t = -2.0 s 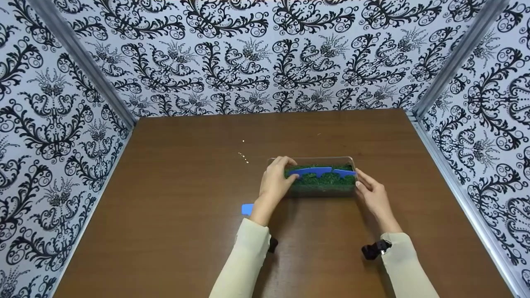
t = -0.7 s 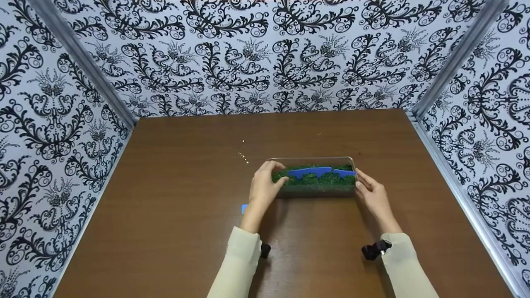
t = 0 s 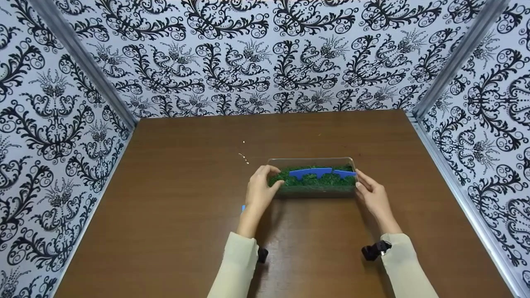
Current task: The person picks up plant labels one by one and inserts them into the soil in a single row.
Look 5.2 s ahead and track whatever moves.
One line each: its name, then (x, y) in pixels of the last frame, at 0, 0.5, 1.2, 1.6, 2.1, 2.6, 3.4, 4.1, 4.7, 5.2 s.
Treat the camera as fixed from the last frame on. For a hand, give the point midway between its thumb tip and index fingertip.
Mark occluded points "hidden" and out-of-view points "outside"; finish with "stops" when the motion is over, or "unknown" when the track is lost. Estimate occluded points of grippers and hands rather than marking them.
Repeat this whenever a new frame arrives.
left hand: (283, 179) (281, 182) (278, 184) (276, 185) (273, 187) (270, 189) (263, 195) (258, 202) (257, 210) (257, 215)

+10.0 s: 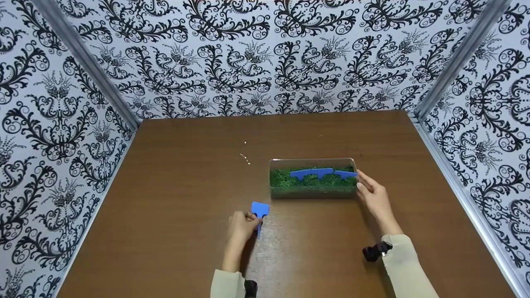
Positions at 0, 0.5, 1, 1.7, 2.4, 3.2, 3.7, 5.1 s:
blue T-shaped plant label: (260, 211) (258, 208) (262, 205) (260, 200) (257, 198) (258, 193) (259, 189) (266, 174)
left hand: (260, 223) (260, 220) (262, 216) (259, 212) (258, 211) (259, 205) (260, 201) (266, 185)

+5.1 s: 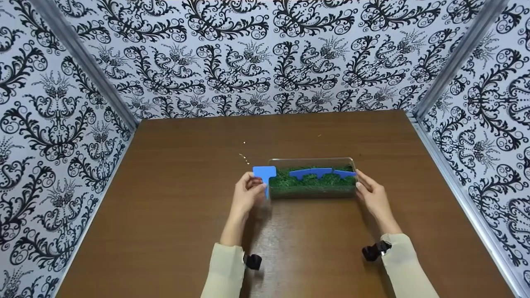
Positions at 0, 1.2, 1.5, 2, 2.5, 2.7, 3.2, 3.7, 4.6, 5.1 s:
blue T-shaped plant label: (265, 174) (271, 167) (275, 167) (278, 168) (278, 170) stops
left hand: (265, 185) (274, 174) (277, 173) stops

